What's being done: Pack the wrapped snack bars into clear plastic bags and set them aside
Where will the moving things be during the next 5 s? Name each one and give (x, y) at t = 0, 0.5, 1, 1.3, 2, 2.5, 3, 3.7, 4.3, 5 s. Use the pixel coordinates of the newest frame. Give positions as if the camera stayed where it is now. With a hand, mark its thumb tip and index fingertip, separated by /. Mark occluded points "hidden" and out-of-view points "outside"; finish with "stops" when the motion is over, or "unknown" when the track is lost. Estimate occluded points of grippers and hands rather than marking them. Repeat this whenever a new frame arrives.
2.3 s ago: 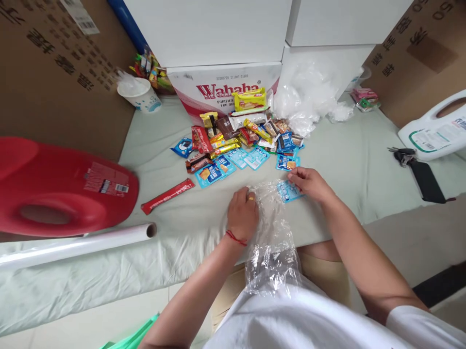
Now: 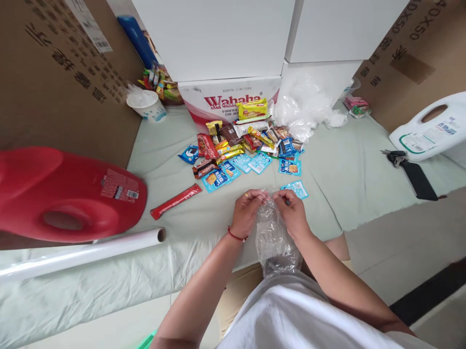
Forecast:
clear plastic film sheet: (274, 236) (261, 222) (260, 197) (262, 198) (253, 205) (257, 217) (266, 222) (271, 217) (268, 221) (265, 220)
yellow wafer packet with red logo: (253, 110) (253, 110) (253, 110) (253, 110) (253, 110) (253, 110) (253, 110) (253, 110) (253, 110) (254, 99)
left hand: (263, 196)/(262, 196) (223, 199)/(221, 203) (214, 189)/(207, 184) (252, 200)/(257, 175) (238, 242)/(242, 247) (236, 215)/(230, 220) (237, 219)/(229, 197) (250, 193)/(247, 185) (248, 187)/(249, 181) (247, 186)/(249, 182)
right hand: (274, 194)/(274, 197) (294, 188)/(298, 193) (292, 175)/(298, 179) (284, 173)/(290, 176) (280, 165)/(286, 167) (277, 200)/(279, 195) (308, 208)/(313, 212) (239, 280)/(234, 246) (280, 130)/(277, 133) (259, 108)/(265, 101)

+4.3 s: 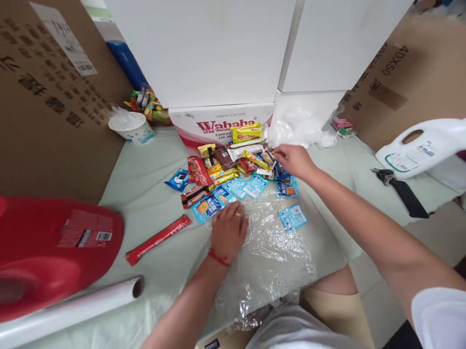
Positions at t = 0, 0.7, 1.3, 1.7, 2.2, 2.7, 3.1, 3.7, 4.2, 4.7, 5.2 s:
clear plastic film sheet: (268, 252) (265, 251) (265, 256) (260, 254) (258, 255) (254, 257) (252, 262) (255, 251) (248, 239) (256, 231) (253, 234)
yellow wafer packet with red logo: (247, 133) (251, 124) (262, 242) (257, 240) (255, 237) (252, 239) (254, 240) (254, 240) (254, 240) (255, 238) (254, 236)
left hand: (246, 215)/(246, 207) (245, 214)/(246, 207) (233, 206)/(240, 203) (233, 206)/(241, 204) (212, 203)/(232, 198) (211, 202)/(229, 200) (203, 226)/(204, 214) (214, 329)/(226, 325) (203, 244)/(199, 249) (248, 269)/(263, 252) (254, 252)/(261, 240)
right hand: (277, 154)/(274, 156) (256, 133)/(262, 126) (264, 241)/(257, 234) (263, 254)/(244, 229) (258, 260)/(246, 224) (253, 259)/(242, 225) (269, 252)/(261, 221) (307, 280)/(296, 278) (285, 225)/(288, 226) (272, 203)/(270, 196) (243, 202)/(243, 202)

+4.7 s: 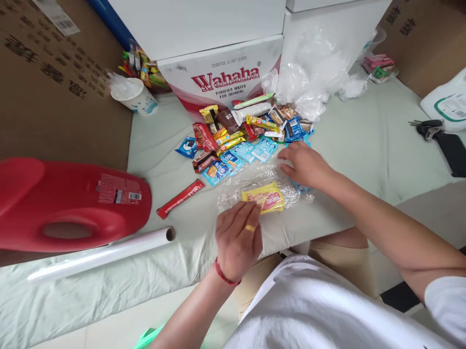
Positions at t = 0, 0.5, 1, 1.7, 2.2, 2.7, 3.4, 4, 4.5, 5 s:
clear plastic film sheet: (264, 192) (262, 196) (257, 198) (254, 205) (261, 204) (269, 197) (274, 196) (259, 198) (254, 197) (260, 194)
yellow wafer packet with red logo: (263, 199) (264, 198) (264, 198) (260, 198) (261, 202) (262, 197) (260, 198) (258, 199) (254, 196) (261, 194)
left hand: (255, 222)/(268, 208) (262, 211)/(269, 200) (259, 213)/(266, 200) (188, 190)/(196, 186) (232, 223)/(227, 222) (262, 206)/(265, 200) (270, 213)/(273, 199) (270, 215)/(278, 205) (267, 226)/(274, 202) (265, 211)/(271, 199)
right hand: (280, 165)/(278, 159) (250, 167)/(250, 167) (256, 180)/(254, 182) (267, 223)/(250, 221) (269, 233)/(258, 213) (273, 237)/(258, 228) (287, 187)/(291, 188) (261, 189)/(262, 194) (266, 219)/(263, 186) (314, 212)/(309, 207)

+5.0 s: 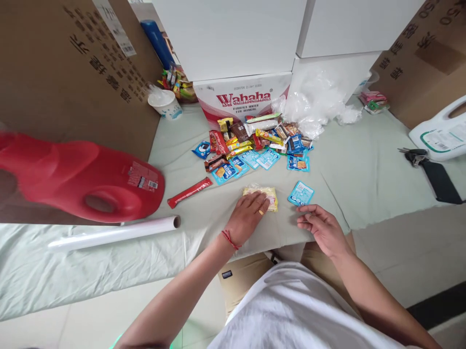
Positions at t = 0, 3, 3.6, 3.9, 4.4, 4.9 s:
clear plastic film sheet: hidden (320, 125) (275, 185) (275, 187) (272, 178) (268, 170)
small crumpled plastic wad: hidden hidden (349, 178) (341, 178) (346, 186) (328, 133)
left hand: (263, 212)/(270, 202) (247, 211)/(248, 210) (281, 187)/(278, 179) (278, 192)/(276, 189) (304, 143)/(294, 147) (272, 173)/(266, 172)
right hand: (306, 214)/(303, 211) (323, 124)/(329, 128) (284, 188)/(287, 187) (333, 175)/(343, 167) (349, 186)/(347, 185) (298, 201)/(291, 194)

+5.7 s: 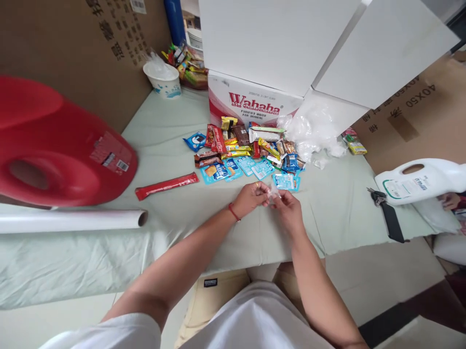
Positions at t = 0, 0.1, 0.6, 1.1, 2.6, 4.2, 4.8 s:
clear plastic film sheet: (272, 193) (274, 194) (279, 194) (275, 192) (281, 203) (278, 235) (264, 225)
left hand: (276, 197)/(268, 193) (274, 194)/(267, 192) (267, 186)/(260, 185) (278, 201)/(268, 187) (252, 171)/(252, 184) (268, 212)/(258, 199) (252, 191)/(246, 194)
right hand: (272, 195)/(274, 194) (277, 194)/(278, 195) (296, 201)/(299, 201) (285, 208)/(285, 207) (316, 213)/(317, 218) (328, 225)/(326, 235) (309, 201)/(294, 195)

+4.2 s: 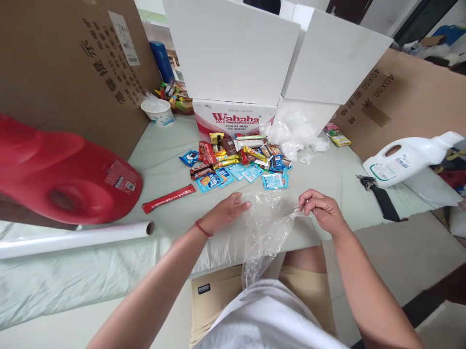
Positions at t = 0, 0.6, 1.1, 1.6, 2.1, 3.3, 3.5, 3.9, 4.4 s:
clear plastic film sheet: (267, 225) (255, 219) (246, 223) (248, 226) stops
white and green snack bar: (250, 142) (250, 142) (250, 142) (250, 142) (250, 142) (247, 156) (246, 161) (254, 151) (248, 166)
slim yellow snack bar: (255, 153) (255, 153) (255, 153) (255, 153) (255, 153) (245, 166) (243, 168) (248, 166) (246, 179)
left hand: (255, 206)/(247, 198) (241, 191)/(237, 195) (228, 193)/(222, 195) (231, 195)/(234, 193) (236, 194)/(240, 190) (236, 195)/(241, 190) (236, 195)/(241, 190) (235, 190)/(241, 189) (234, 188)/(239, 190)
right hand: (306, 208)/(306, 217) (293, 192)/(278, 189) (287, 216)/(279, 220) (277, 229)/(270, 215) (291, 184)/(289, 188) (253, 164)/(254, 155) (254, 166)/(253, 158) (262, 162)/(260, 153) (261, 167)/(256, 164)

